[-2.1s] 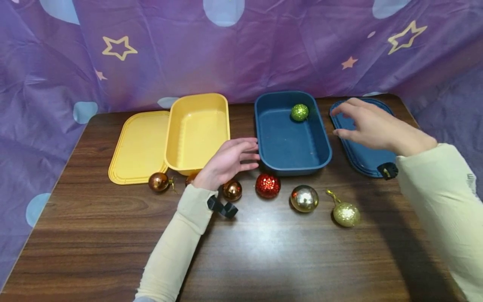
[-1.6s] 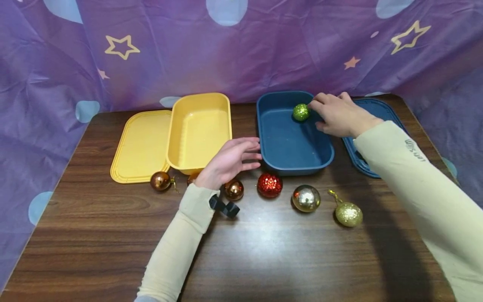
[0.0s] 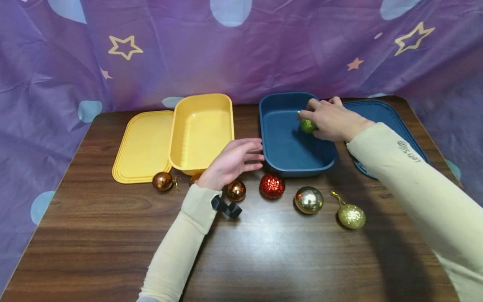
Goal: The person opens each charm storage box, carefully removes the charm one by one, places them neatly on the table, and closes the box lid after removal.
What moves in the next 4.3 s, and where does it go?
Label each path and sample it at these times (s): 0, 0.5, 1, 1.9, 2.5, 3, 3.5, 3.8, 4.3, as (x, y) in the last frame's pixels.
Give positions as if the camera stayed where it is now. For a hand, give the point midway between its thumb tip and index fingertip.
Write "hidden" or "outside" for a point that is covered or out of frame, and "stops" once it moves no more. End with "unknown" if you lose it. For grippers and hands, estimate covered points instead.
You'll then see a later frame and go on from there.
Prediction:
green glitter ball ornament: (308, 125) (323, 120) (343, 121) (384, 151) (389, 186) (386, 196) (381, 203) (382, 203) (377, 200)
right hand: (310, 127) (325, 123) (344, 125) (387, 156) (388, 186) (385, 196) (381, 203) (380, 202) (372, 196)

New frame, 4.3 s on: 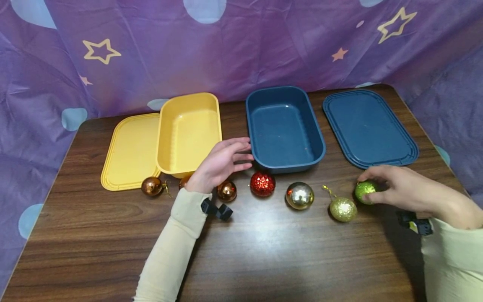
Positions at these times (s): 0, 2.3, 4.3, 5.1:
blue box lid: (370, 130) (370, 130) (366, 119) (369, 111)
right hand: (362, 188) (416, 166) (403, 138) (404, 132)

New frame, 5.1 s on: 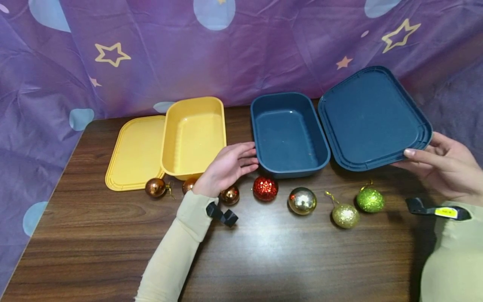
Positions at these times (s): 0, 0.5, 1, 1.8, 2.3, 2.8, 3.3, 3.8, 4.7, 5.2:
blue box lid: (374, 119) (373, 113) (367, 110) (352, 107) (334, 112) (308, 123) (300, 134) (291, 135) stops
right hand: (407, 139) (409, 137) (403, 139) (375, 141) (353, 148) (318, 160) (294, 171) (282, 175) (307, 171) (303, 171)

